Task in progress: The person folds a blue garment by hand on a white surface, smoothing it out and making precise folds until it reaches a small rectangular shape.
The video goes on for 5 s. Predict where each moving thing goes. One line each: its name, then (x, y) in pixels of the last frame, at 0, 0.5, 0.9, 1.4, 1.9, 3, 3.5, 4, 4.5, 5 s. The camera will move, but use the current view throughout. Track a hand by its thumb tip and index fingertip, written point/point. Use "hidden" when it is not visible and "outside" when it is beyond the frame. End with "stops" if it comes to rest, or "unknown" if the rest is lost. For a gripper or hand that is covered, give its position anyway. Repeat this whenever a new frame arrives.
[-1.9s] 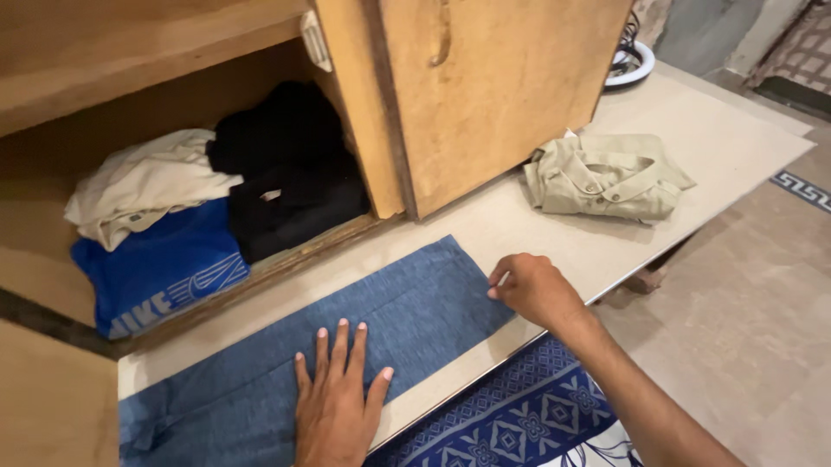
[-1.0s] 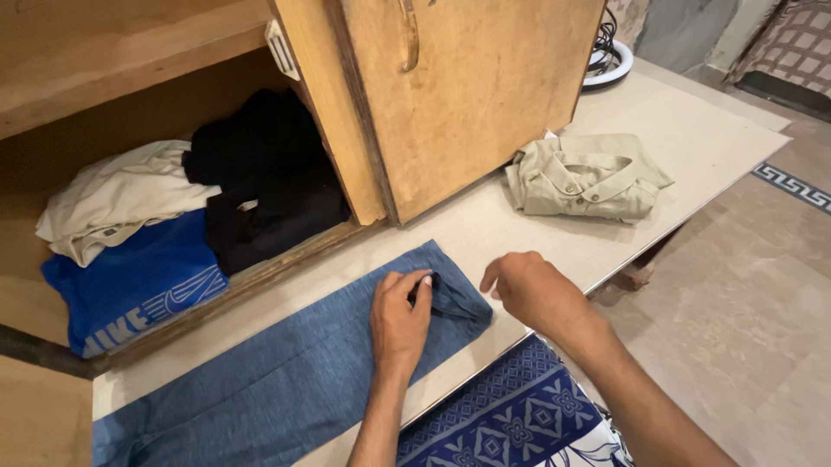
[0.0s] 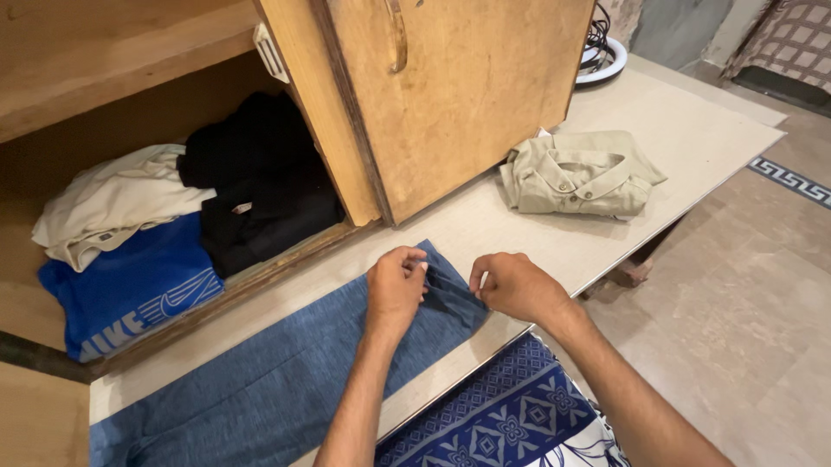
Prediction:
blue-grey heathered garment: (283, 372) (289, 368) (289, 368) (290, 368) (287, 368) (282, 381) (311, 362) (282, 380) (299, 387) (374, 339)
left hand: (422, 265)/(424, 259) (435, 305)/(451, 286) (443, 317)/(454, 307) (452, 304)/(457, 294) (429, 279)/(448, 256) (391, 311)/(381, 287) (326, 407)/(274, 361) (286, 398)/(235, 364) (323, 379)/(269, 350) (356, 377)/(311, 338)
right hand: (490, 293)/(478, 290) (482, 296)/(477, 285) (494, 289)/(478, 280) (475, 296)/(473, 290) (478, 293)/(472, 291) (415, 317)/(418, 272) (467, 291)/(462, 251) (382, 357)/(363, 302) (348, 352)/(335, 303) (439, 285)/(419, 248)

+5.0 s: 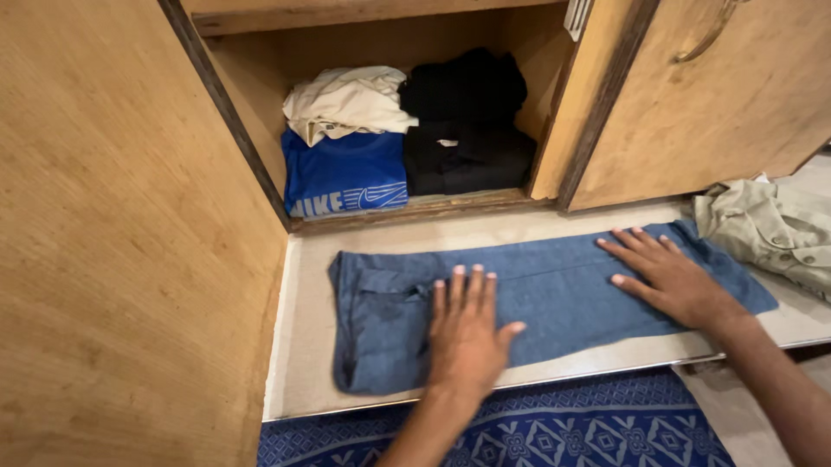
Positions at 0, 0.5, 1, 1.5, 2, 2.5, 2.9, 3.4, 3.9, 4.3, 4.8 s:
blue-grey heathered garment: (535, 301) (524, 305) (514, 300) (513, 298) (523, 299) (540, 297) (540, 300) (526, 305) (526, 306) (514, 303) (490, 310)
left hand: (523, 323)/(488, 274) (364, 328)/(342, 329) (357, 344)/(346, 353) (352, 346)/(340, 359) (361, 302)/(344, 282) (366, 265)/(358, 266) (367, 273)/(345, 269) (365, 338)/(349, 350) (364, 335)/(332, 342) (351, 339)/(332, 343) (387, 315)/(374, 283)
right hand: (613, 281)/(601, 240) (515, 288)/(509, 268) (411, 269)/(410, 262) (410, 262)/(413, 246) (421, 266)/(414, 238) (430, 260)/(431, 240) (430, 259)/(434, 240) (462, 308)/(466, 287) (446, 327)/(453, 277) (417, 335)/(423, 285) (451, 310)/(464, 262)

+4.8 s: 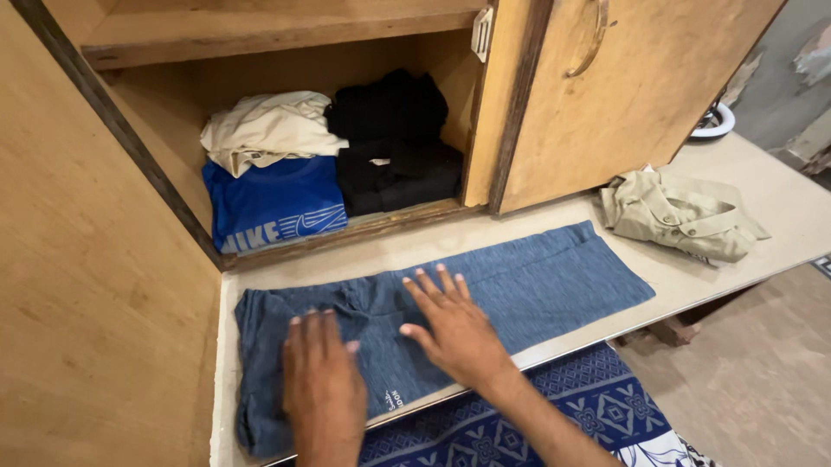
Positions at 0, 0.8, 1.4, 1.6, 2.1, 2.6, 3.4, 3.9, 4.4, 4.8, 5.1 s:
blue-grey heathered garment: (439, 322) (412, 320) (421, 316) (424, 315) (419, 320) (418, 316) (424, 319) (465, 307) stops
left hand: (336, 345)/(318, 314) (360, 347)/(341, 309) (419, 400)/(406, 344) (417, 404)/(411, 352) (400, 394)/(396, 361) (396, 390)/(397, 388) (348, 366)/(312, 335) (399, 374)/(357, 326) (303, 386)/(295, 382) (291, 401)/(282, 383) (302, 388)/(277, 387)
right hand: (400, 328)/(407, 278) (473, 312)/(469, 270) (525, 356)/(510, 306) (529, 354)/(524, 316) (594, 299)/(602, 283) (607, 292)/(619, 288) (598, 295)/(631, 291) (635, 279)/(660, 274) (636, 289)/(649, 278) (655, 287)/(654, 276) (645, 281)/(648, 272)

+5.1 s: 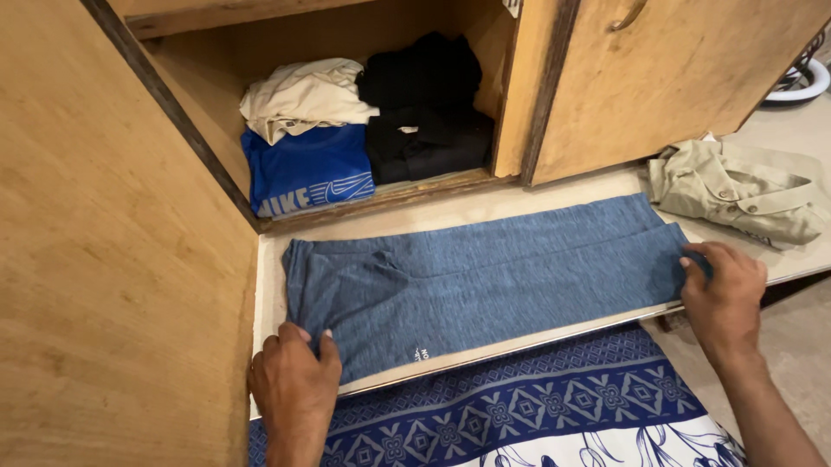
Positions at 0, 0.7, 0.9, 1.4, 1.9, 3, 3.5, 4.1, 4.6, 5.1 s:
blue-grey heathered garment: (483, 284) (490, 282) (493, 281) (491, 281) (478, 280) (457, 277) (445, 274) (437, 277) stops
left hand: (326, 345)/(304, 342) (308, 343)/(292, 334) (311, 310)/(304, 279) (296, 279)/(288, 291) (329, 273)/(316, 255) (430, 292)/(404, 255) (416, 303)/(402, 253) (410, 298)/(398, 261) (506, 344)/(497, 296) (545, 322)/(533, 282)
right hand: (685, 262)/(689, 253) (583, 302)/(574, 266) (577, 295)/(569, 263) (554, 300)/(541, 271) (538, 300)/(530, 264) (530, 287)/(537, 243) (567, 270)/(582, 228) (619, 243)/(649, 222) (617, 249)/(642, 247) (617, 245)/(624, 228)

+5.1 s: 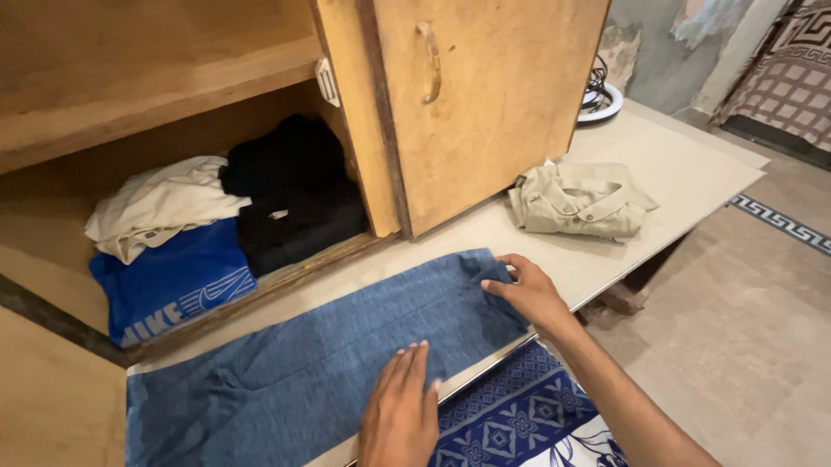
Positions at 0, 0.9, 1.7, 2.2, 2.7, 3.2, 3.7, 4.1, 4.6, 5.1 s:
blue-grey heathered garment: (332, 366) (319, 378) (319, 378) (312, 379) (307, 378) (306, 379) (306, 381) (305, 381) (302, 387) (302, 390)
left hand: (435, 383)/(417, 345) (421, 281)/(413, 281) (407, 282)/(402, 279) (363, 302)/(369, 281) (362, 315)/(364, 285) (362, 321)/(350, 290) (374, 323)/(365, 294) (391, 332)/(371, 302) stops
right hand: (485, 285)/(490, 266) (429, 356)/(424, 311) (424, 359)/(429, 357) (398, 392)/(385, 352) (388, 413)/(367, 373) (399, 390)/(392, 349) (393, 407)/(390, 342) (403, 379)/(403, 338) (430, 340)/(433, 304) (429, 333)/(436, 315)

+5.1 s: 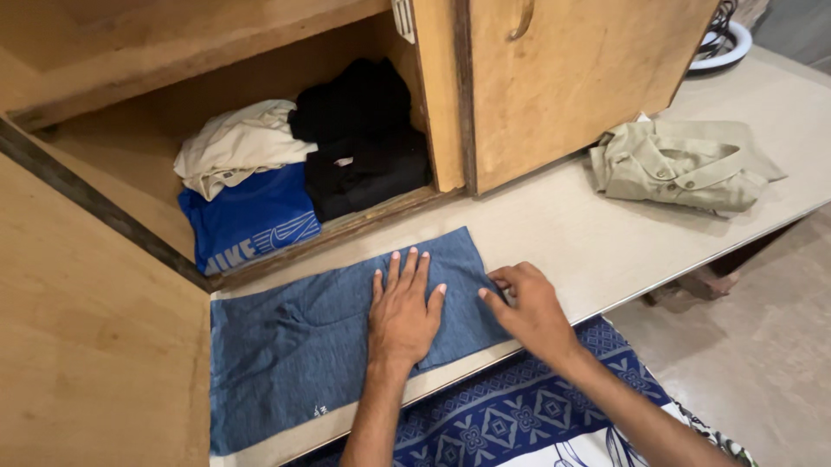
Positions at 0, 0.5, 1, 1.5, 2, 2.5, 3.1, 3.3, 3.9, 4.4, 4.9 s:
blue-grey heathered garment: (353, 331) (355, 333) (369, 339) (412, 322) (414, 320) (417, 322) (391, 327) (389, 328) (373, 334) stops
left hand: (442, 288)/(422, 254) (440, 288)/(418, 253) (465, 291)/(434, 258) (520, 262)/(487, 231) (505, 253)/(476, 220) (534, 247)/(523, 234) (460, 229)/(464, 235) (449, 223)/(455, 232) (396, 257)/(408, 255) (381, 263)/(387, 253) (375, 266)/(372, 245)
right hand: (484, 291)/(492, 274) (478, 286)/(482, 269) (511, 284)/(499, 260) (567, 255)/(557, 239) (563, 246)/(572, 226) (544, 256)/(554, 237) (487, 290)/(487, 260) (475, 320)/(478, 253) (455, 343)/(440, 319) (440, 365)/(422, 343) (423, 390)/(417, 356)

